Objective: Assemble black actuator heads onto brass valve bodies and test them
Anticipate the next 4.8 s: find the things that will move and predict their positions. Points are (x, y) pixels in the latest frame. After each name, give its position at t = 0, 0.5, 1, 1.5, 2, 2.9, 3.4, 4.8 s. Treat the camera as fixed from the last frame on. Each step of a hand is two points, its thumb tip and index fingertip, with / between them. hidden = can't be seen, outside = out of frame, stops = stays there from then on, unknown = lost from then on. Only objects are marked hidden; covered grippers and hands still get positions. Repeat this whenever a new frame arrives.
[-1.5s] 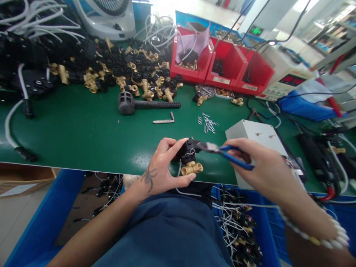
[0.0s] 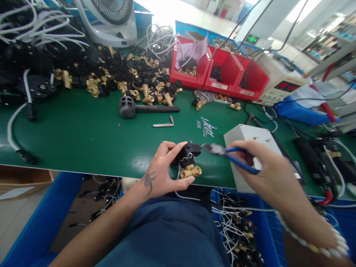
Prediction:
black actuator on brass valve body: (188, 159) (188, 158) (188, 157) (189, 158) (189, 158) (188, 159) (190, 158) (196, 158)
blue-handled cutting pliers: (229, 154) (325, 145) (210, 163) (260, 145) (251, 154) (219, 153) (282, 150) (288, 158)
left hand: (190, 175)/(188, 142) (191, 176)/(189, 142) (191, 175)/(189, 142) (191, 175)/(189, 142) (190, 175)/(188, 142) (190, 176)/(189, 143) (191, 176)/(190, 143) (197, 173)/(190, 159)
right hand: (227, 156)/(224, 151) (261, 140)/(260, 133) (221, 161)/(216, 155) (241, 143)/(239, 138) (234, 150)/(230, 145) (229, 154)/(222, 151) (238, 150)/(236, 147) (251, 153)/(253, 149)

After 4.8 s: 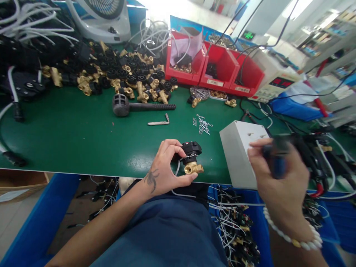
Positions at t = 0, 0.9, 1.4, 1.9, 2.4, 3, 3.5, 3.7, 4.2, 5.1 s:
blue-handled cutting pliers: (279, 154) (212, 162) (219, 160) (291, 152) (205, 162) (276, 150) (204, 163) (255, 160) (203, 163) (254, 157)
left hand: (192, 172)/(185, 158) (191, 173)/(184, 160) (189, 172)/(182, 160) (190, 172)/(181, 160) (189, 173)/(179, 161) stops
right hand: (244, 150)/(246, 146) (225, 160)/(221, 158) (224, 159)/(218, 156) (238, 151)/(239, 148) (219, 164)/(214, 162) (235, 151)/(235, 148) (220, 163)/(212, 162) (226, 157)/(225, 153) (218, 167)/(210, 164) (229, 156)/(226, 152)

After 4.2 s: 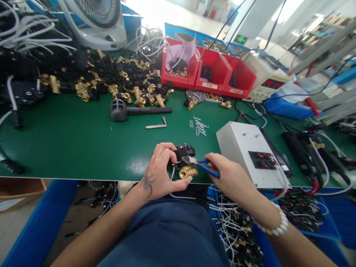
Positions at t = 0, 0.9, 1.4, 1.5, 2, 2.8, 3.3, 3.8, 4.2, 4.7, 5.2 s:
black actuator on brass valve body: (185, 159) (186, 159) (185, 159) (185, 160) (192, 160) (200, 162) (194, 166) (201, 175) (203, 174) (201, 176) (197, 172)
blue-handled cutting pliers: (201, 164) (249, 157) (198, 166) (204, 161) (212, 162) stops
left hand: (186, 174)/(175, 164) (187, 175)/(175, 164) (186, 174)/(175, 165) (186, 173)/(174, 165) (195, 176)/(187, 164) (197, 160)/(189, 143) (195, 153)/(192, 151) (211, 178)/(197, 160) (218, 189)/(201, 161) (220, 189)/(197, 158) (207, 172)/(196, 155)
right hand: (216, 167)/(208, 164) (226, 156)/(223, 152) (212, 169)/(205, 166) (214, 162)/(207, 157) (208, 157)/(200, 139) (210, 165)/(204, 142) (246, 131)/(244, 127) (242, 131)/(242, 129) (244, 129)/(242, 129) stops

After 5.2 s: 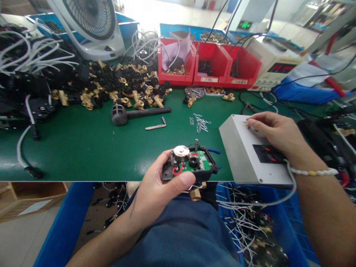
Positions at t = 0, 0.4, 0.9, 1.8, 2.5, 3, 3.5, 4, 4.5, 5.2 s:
black actuator on brass valve body: (190, 169) (190, 162) (190, 161) (188, 160) (185, 162) stops
left hand: (197, 168)/(190, 152) (180, 147)/(193, 153) (180, 148)/(191, 147) (174, 147)/(188, 146) (169, 148)/(192, 154) stops
right hand: (248, 123)/(246, 122) (248, 122)/(246, 122) (248, 123)/(246, 122) (251, 119)/(248, 124) (253, 115)/(248, 124) (253, 117)/(248, 124) (252, 118)/(247, 124) (252, 119)/(247, 125) stops

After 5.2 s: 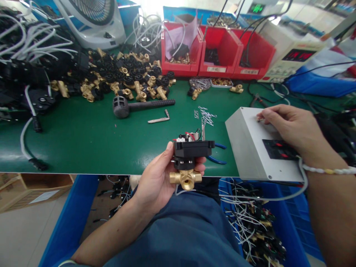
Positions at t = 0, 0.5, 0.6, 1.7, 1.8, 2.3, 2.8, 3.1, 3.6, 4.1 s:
black actuator on brass valve body: (189, 156) (157, 165) (156, 165) (197, 161) (196, 161) (196, 159) (196, 156) (197, 156) (199, 155) (205, 155)
left hand: (172, 144)/(195, 147) (170, 137)/(182, 155) (173, 141)/(183, 155) (194, 149)/(188, 143) (193, 148)/(189, 145) (187, 143)/(192, 143) (187, 140)/(192, 141) (189, 139)/(193, 140) (189, 136)/(196, 139) (194, 131)/(200, 134)
right hand: (262, 113)/(256, 118) (251, 119)/(254, 120) (251, 118)/(254, 118) (258, 113)/(257, 118) (259, 113)/(257, 118) (259, 115)/(256, 117) (259, 114)/(257, 118) (259, 114)/(257, 118) (269, 106)/(267, 110) (211, 200)/(199, 193)

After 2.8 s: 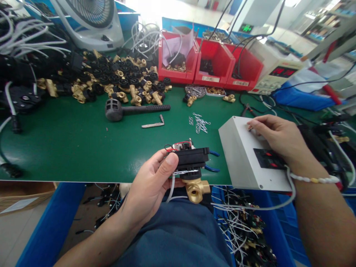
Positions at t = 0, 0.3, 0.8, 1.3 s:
black actuator on brass valve body: (189, 165) (190, 165) (192, 164) (199, 165)
left hand: (181, 149)/(186, 149) (183, 148)/(187, 148) (183, 145)/(189, 147) (188, 140)/(194, 142)
right hand: (250, 124)/(248, 127) (250, 124)/(248, 127) (259, 117)/(257, 120) (204, 210)/(192, 201)

